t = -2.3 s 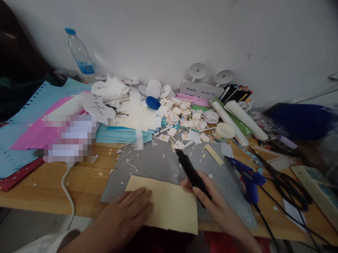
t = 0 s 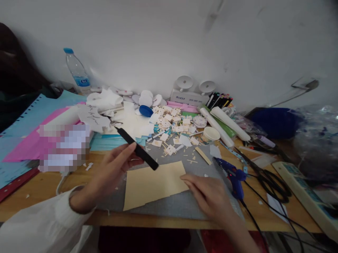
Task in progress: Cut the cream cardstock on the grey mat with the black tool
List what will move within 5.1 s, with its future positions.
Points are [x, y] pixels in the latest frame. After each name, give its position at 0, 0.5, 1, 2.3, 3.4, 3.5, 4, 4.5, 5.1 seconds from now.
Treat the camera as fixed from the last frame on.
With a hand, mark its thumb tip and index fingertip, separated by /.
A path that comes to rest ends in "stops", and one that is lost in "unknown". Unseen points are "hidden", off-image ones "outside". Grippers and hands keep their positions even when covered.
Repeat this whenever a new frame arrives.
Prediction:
cream cardstock sheet: [155, 184] [155, 184] [155, 184] [155, 184] [157, 181] [157, 181] [167, 184] stops
black pen-shaped cutting tool: [137, 148] [120, 159] [136, 162] [119, 197] [196, 156] [203, 154] [213, 153] [199, 156] [197, 154]
left hand: [137, 145]/[142, 150] [116, 152]/[124, 153] [132, 157]/[135, 160] [119, 185]/[129, 195] [169, 216]/[171, 183] [161, 223]/[166, 185] [157, 234]/[171, 190] [162, 217]/[172, 189] [162, 200]/[172, 190]
right hand: [188, 185]/[178, 177] [189, 157]/[185, 152] [151, 180]/[155, 184] [178, 129]/[183, 131] [188, 156]/[185, 142] [194, 150]/[194, 140] [201, 142]/[200, 137] [189, 149]/[187, 148] [188, 149]/[186, 149]

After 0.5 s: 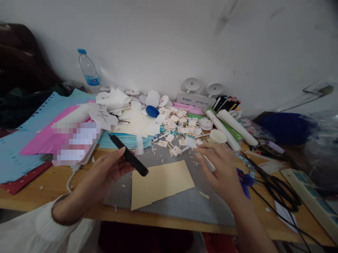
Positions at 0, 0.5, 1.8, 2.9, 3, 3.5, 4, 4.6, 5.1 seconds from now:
cream cardstock sheet: [161, 183] [161, 183] [161, 183] [162, 180] [163, 180] [172, 184] stops
black pen-shaped cutting tool: [129, 156] [145, 160] [130, 193] [204, 157] [211, 156] [221, 155] [206, 157] [204, 155] [197, 157]
left hand: [126, 149]/[133, 151] [140, 155]/[144, 158] [131, 181]/[139, 191] [175, 215]/[177, 183] [166, 221]/[172, 185] [162, 233]/[176, 190] [167, 216]/[177, 189] [168, 199]/[177, 190] [169, 201]/[178, 189]
right hand: [197, 158]/[192, 152] [160, 178]/[164, 182] [185, 130]/[190, 132] [196, 157]/[193, 143] [202, 151]/[202, 141] [208, 144]/[208, 139] [196, 150]/[194, 149] [195, 150]/[192, 150] [187, 152]/[186, 154]

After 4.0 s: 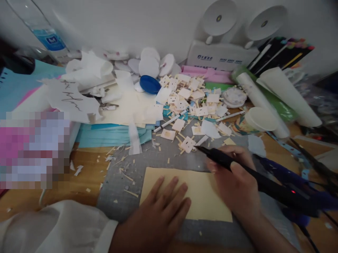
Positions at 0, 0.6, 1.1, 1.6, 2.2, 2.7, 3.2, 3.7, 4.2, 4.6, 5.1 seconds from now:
black pen-shaped cutting tool: [256, 179] [248, 171] [232, 173] [229, 176] [247, 176] [268, 167] [252, 170] [238, 175] [195, 169] [204, 171] [208, 166]
left hand: [178, 241]/[191, 202] [177, 219]/[190, 203] [179, 223]/[192, 203] [178, 252]/[190, 202] [179, 250]/[190, 202] [168, 244]/[189, 201] outside/[185, 200] outside/[185, 201] [177, 245]/[185, 200] [176, 222]/[185, 200] [178, 248]/[185, 200]
right hand: [230, 160]/[224, 154] [227, 157]/[219, 154] [211, 161]/[206, 160] [200, 163]/[198, 160] [213, 159]/[210, 156] [251, 148]/[247, 147] [230, 153]/[228, 150] [206, 160]/[198, 150] [169, 162]/[176, 164] [180, 160]/[183, 164] [182, 153]/[187, 160]

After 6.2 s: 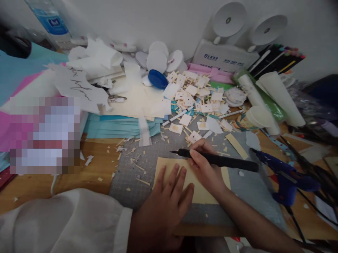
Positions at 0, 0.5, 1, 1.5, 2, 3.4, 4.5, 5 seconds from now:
black pen-shaped cutting tool: [217, 160] [216, 158] [189, 188] [189, 186] [188, 187] [207, 170] [205, 155] [212, 150]
left hand: [188, 231]/[193, 187] [189, 236]/[194, 183] [187, 236]/[192, 191] [190, 224]/[189, 190] [188, 217]/[189, 193] [189, 232]/[183, 179] [184, 235]/[184, 177] outside/[208, 203]
right hand: [190, 149]/[193, 155] [190, 147]/[192, 151] [167, 175]/[157, 168] [168, 171]/[157, 165] [169, 170]/[158, 164] [180, 157]/[176, 148] [182, 149]/[193, 158] [199, 142]/[203, 152]

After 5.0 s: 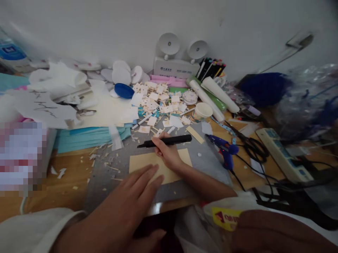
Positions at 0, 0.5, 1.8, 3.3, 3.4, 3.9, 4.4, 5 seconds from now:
black pen-shaped cutting tool: [166, 141] [170, 141] [167, 144] [159, 152] stops
left hand: [154, 231]/[164, 180] [173, 245]/[192, 231] [164, 213]/[164, 184] [152, 190]/[158, 179] [152, 190]/[158, 179] [152, 194]/[159, 178] [153, 197]/[160, 178] [153, 194]/[159, 178]
right hand: [154, 137]/[161, 145] [160, 135]/[164, 145] [152, 141]/[159, 147] [140, 152]/[150, 155] stops

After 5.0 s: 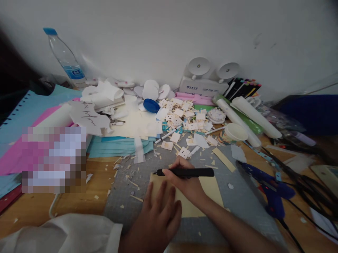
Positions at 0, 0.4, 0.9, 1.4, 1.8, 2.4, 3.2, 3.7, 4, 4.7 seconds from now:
black pen-shaped cutting tool: [185, 172] [185, 172] [185, 172] [185, 170] [186, 171] [188, 171] [207, 164] [204, 166] [204, 164] [198, 165]
left hand: [171, 223]/[179, 204] [173, 226]/[180, 204] [172, 230]/[180, 204] [175, 242]/[181, 205] [176, 244]/[181, 204] [172, 237]/[181, 204] [167, 218]/[179, 204] [169, 218]/[179, 204] [171, 220]/[179, 204] [176, 220]/[180, 204]
right hand: [164, 170]/[173, 173] [165, 169]/[173, 173] [165, 170]/[174, 173] [165, 167]/[174, 173] [166, 167]/[177, 174] [168, 168]/[177, 174] [190, 160]/[197, 167] [184, 162]/[192, 170] [183, 160]/[191, 168] [178, 160]/[186, 168]

